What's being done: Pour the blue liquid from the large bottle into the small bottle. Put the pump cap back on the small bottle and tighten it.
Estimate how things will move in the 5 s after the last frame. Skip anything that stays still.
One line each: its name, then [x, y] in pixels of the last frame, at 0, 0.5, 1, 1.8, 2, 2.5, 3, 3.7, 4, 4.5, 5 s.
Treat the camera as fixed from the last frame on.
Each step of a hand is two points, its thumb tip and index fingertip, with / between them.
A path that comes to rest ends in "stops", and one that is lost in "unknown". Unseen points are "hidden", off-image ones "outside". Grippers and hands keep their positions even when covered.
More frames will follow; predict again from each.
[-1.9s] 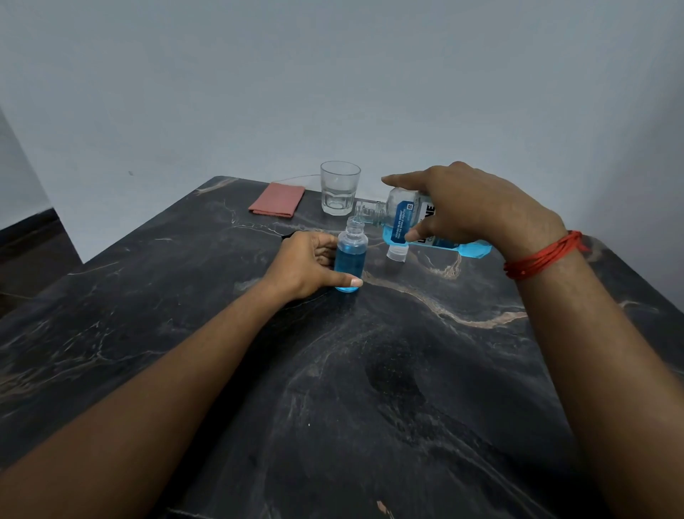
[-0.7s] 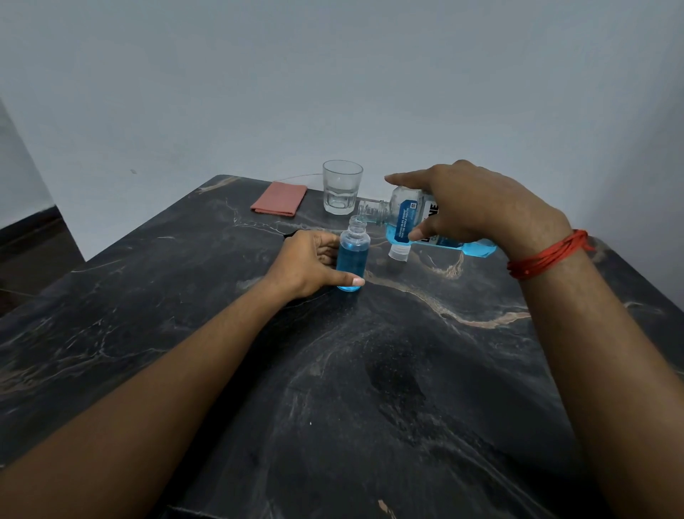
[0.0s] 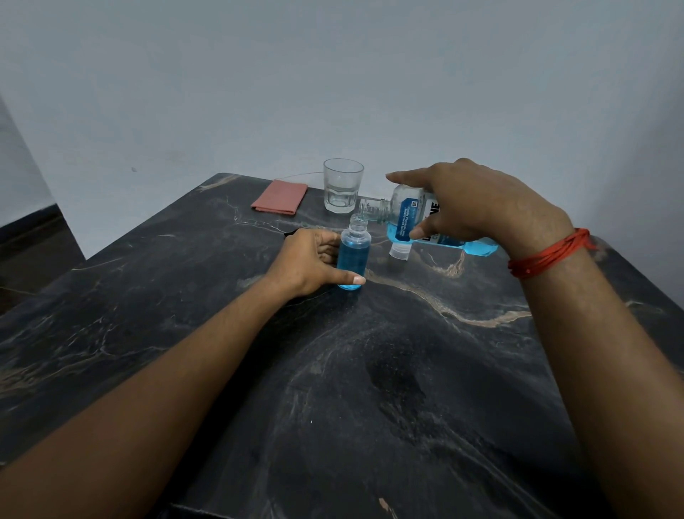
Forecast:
large Listerine bottle: [433, 218] [431, 218] [430, 219] [432, 221] [429, 224] [463, 235] [479, 254] [476, 249] stops
small clear bottle: [354, 255] [354, 254] [354, 255] [353, 255] [353, 254] [354, 255] [353, 255] [264, 185] [255, 184] [305, 216] [366, 277]
black pump cap: [291, 232] [291, 232] [291, 232] [291, 232] [291, 232] [291, 232] [291, 232] [291, 232] [286, 250] [361, 223] [449, 131]
left hand: [358, 283]/[350, 243] [359, 282]/[350, 242] [359, 282]/[351, 243] [359, 283]/[351, 243] [358, 283]/[350, 243] [360, 286]/[356, 248] [368, 275]/[355, 244] [285, 191]/[264, 180] [276, 190]/[255, 179] [323, 225]/[303, 207] [376, 295]/[371, 265]
right hand: [407, 234]/[388, 167] [407, 234]/[388, 166] [406, 234]/[388, 166] [409, 237]/[390, 179] [405, 239]/[393, 192] [453, 238]/[454, 207] [465, 258]/[472, 223] [328, 212]/[314, 202] [283, 246]/[282, 247] [357, 236]/[367, 203] [430, 152]/[445, 137]

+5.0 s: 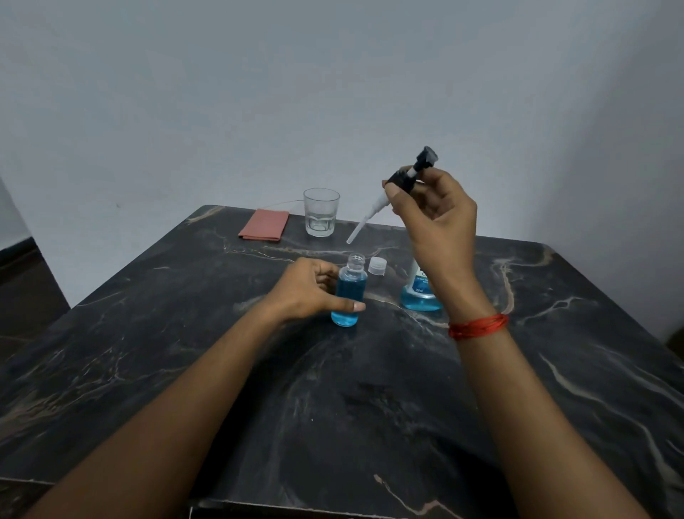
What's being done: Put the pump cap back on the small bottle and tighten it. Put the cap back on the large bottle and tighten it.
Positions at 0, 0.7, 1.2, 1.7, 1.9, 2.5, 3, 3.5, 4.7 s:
small clear bottle: [349, 292] [343, 291] [332, 284] [338, 290] [340, 292] [338, 291] [337, 287] [333, 285] [309, 265]
black pump cap: [404, 179] [352, 231] [334, 242] [341, 247] [344, 249] [341, 249] [341, 243] [337, 243] [312, 223]
translucent white bottle cap: [377, 265] hidden hidden hidden hidden hidden hidden hidden [401, 208]
left hand: [359, 308]/[352, 282] [354, 309]/[344, 282] [348, 298]/[332, 273] [345, 306]/[342, 280] [347, 307]/[343, 284] [346, 307]/[341, 279] [351, 303]/[334, 279] [346, 296]/[329, 272] [321, 235]/[310, 219]
right hand: [393, 190]/[404, 177] [343, 246]/[352, 229] [343, 251]/[353, 242] [340, 264]/[339, 240] [321, 266]/[333, 238] [351, 264]/[346, 241] [328, 262]/[339, 247] [326, 260]/[344, 238] [395, 209]/[400, 187]

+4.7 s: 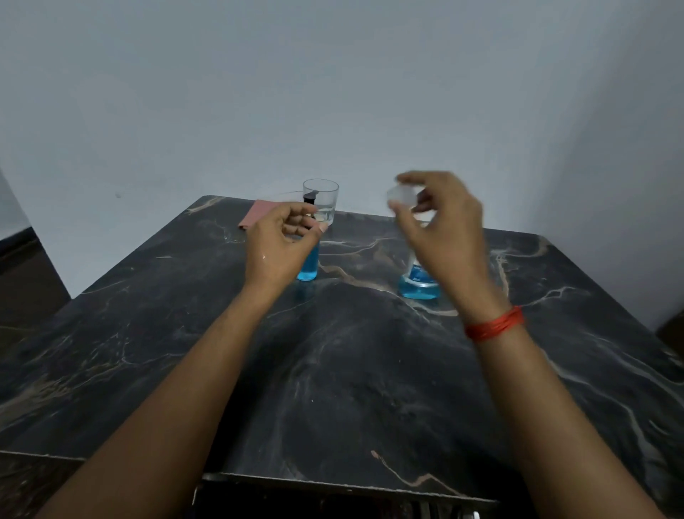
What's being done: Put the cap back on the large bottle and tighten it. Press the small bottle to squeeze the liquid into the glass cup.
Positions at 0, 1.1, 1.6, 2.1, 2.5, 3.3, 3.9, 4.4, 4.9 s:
large Listerine bottle: [420, 273] [431, 269] [423, 269] [419, 269] [417, 270] [462, 253] stops
small clear bottle: [310, 257] [310, 257] [310, 257] [310, 257] [310, 257] [310, 257] [307, 255] [373, 274] [373, 272]
black pump cap: [310, 200] [310, 200] [310, 200] [310, 200] [310, 200] [310, 200] [309, 213] [383, 233] [382, 232]
translucent white bottle cap: [402, 198] [435, 206] [428, 217] [425, 220] [425, 221] [474, 208] stops
left hand: [323, 224]/[312, 209] [409, 278]/[407, 260] [410, 279]/[408, 259] [410, 278]/[405, 259] [411, 280]/[407, 260] [380, 287]/[376, 269] [286, 272]/[271, 282] [336, 241]/[304, 224] [344, 220]/[299, 201]
right hand: [395, 199]/[401, 178] [439, 205]/[432, 183] [438, 208]/[434, 195] [428, 222]/[421, 197] [425, 223]/[420, 200] [448, 251]/[471, 230] [287, 240]/[308, 217] [362, 265]/[366, 248] [355, 266]/[366, 250]

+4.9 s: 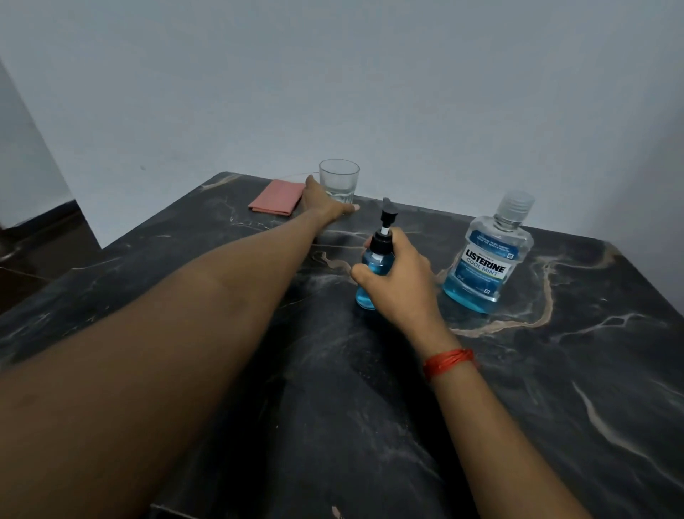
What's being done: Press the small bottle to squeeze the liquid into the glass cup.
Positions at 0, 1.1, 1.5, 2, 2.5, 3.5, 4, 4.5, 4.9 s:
small clear bottle: [373, 276] [379, 281] [388, 289] [385, 293] [389, 299] [396, 313] [385, 284] stops
black pump cap: [384, 231] [394, 233] [400, 233] [370, 223] [373, 220] [378, 220] [403, 220] [398, 241] [399, 239]
clear glass cup: [339, 183] [326, 265] [325, 265] [327, 260] [330, 261] [327, 259] [321, 255] [314, 258] [316, 260]
left hand: [359, 208]/[313, 184] [328, 299]/[323, 254] [332, 297]/[326, 250] [337, 287]/[327, 246] [338, 288]/[327, 245] [337, 286]/[325, 244] [333, 280]/[318, 239] [328, 284]/[311, 243] [329, 288]/[311, 246]
right hand: [353, 266]/[370, 249] [365, 268]/[409, 207] [390, 257]/[415, 187] [376, 230]/[378, 195] [374, 229]/[381, 184] [381, 224]/[383, 192] [389, 223]/[397, 215] [356, 276]/[392, 238] [365, 286]/[393, 252]

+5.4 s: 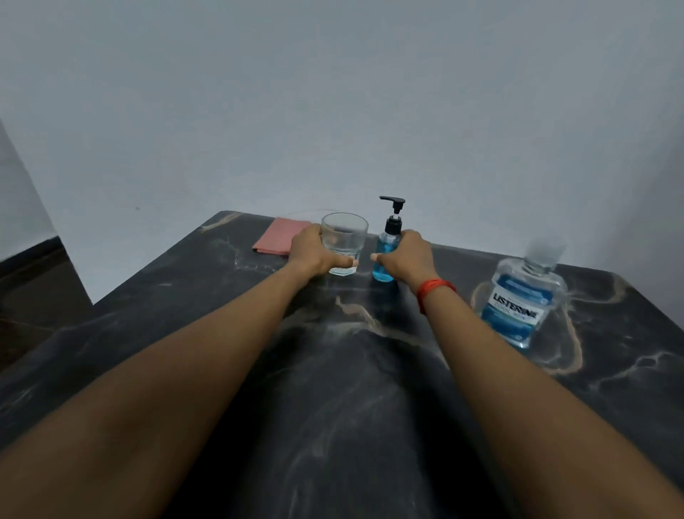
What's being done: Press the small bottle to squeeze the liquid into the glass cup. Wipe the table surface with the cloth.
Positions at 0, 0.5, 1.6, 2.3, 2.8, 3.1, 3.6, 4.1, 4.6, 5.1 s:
large Listerine bottle: [520, 301] [520, 301] [510, 297] [437, 227] stops
small clear bottle: [386, 257] [380, 234] stops
black pump cap: [394, 217] [387, 198] stops
translucent white bottle cap: [545, 251] [545, 251] [545, 251] [450, 185] stops
clear glass cup: [343, 243] [340, 224] stops
folded pink cloth: [279, 237] [279, 237] [279, 237] [279, 237] [279, 237] [279, 237] [263, 240] [279, 270] [283, 379] [217, 501]
left hand: [355, 263]/[331, 239] [352, 243]/[323, 218] [372, 322]/[353, 301] [365, 316]/[351, 290] [366, 317]/[352, 292] [275, 294]/[259, 270] [254, 305]/[239, 279] [253, 306]/[238, 280] [233, 323]/[233, 311] [211, 362]/[218, 338]
right hand: [369, 256]/[390, 246] [364, 241]/[385, 234] [496, 321]/[522, 309] [433, 244]/[442, 236] [436, 229]/[458, 224] [319, 222]/[324, 216] [261, 236]/[278, 226] [276, 274]/[282, 257] [281, 375]/[290, 349] [204, 494]/[221, 419]

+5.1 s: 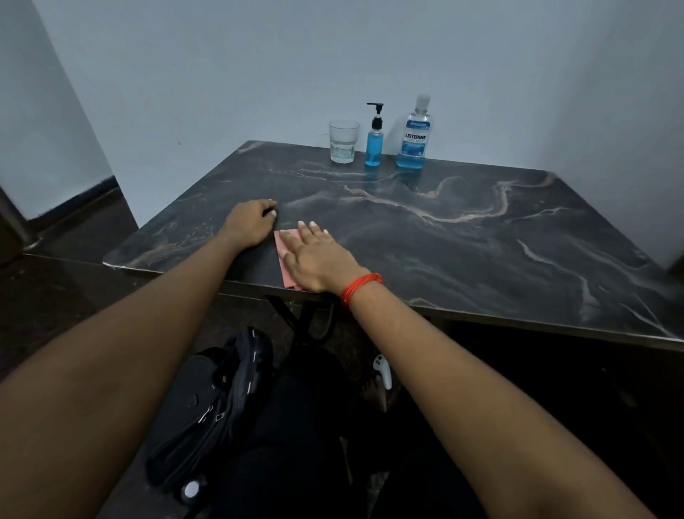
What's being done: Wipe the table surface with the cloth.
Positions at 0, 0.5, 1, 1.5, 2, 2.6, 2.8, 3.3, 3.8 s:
folded pink cloth: [293, 257] [430, 272] [436, 248] [308, 227] [464, 224] [287, 178] [284, 176] [302, 160] [307, 150]
left hand: [273, 212]/[272, 204] [279, 220]/[273, 215] [278, 218]/[275, 217] [273, 218]/[277, 214] [298, 203]/[294, 198] [298, 205]/[295, 200] [297, 204]/[296, 201] [298, 202]/[294, 190] [299, 202]/[295, 188]
right hand: [287, 252]/[287, 230] [427, 267]/[431, 246] [425, 259]/[454, 228] [309, 227]/[315, 210] [457, 227]/[479, 211] [283, 188]/[294, 168] [287, 172]/[290, 162] [286, 172]/[293, 165] [295, 158]/[299, 161]

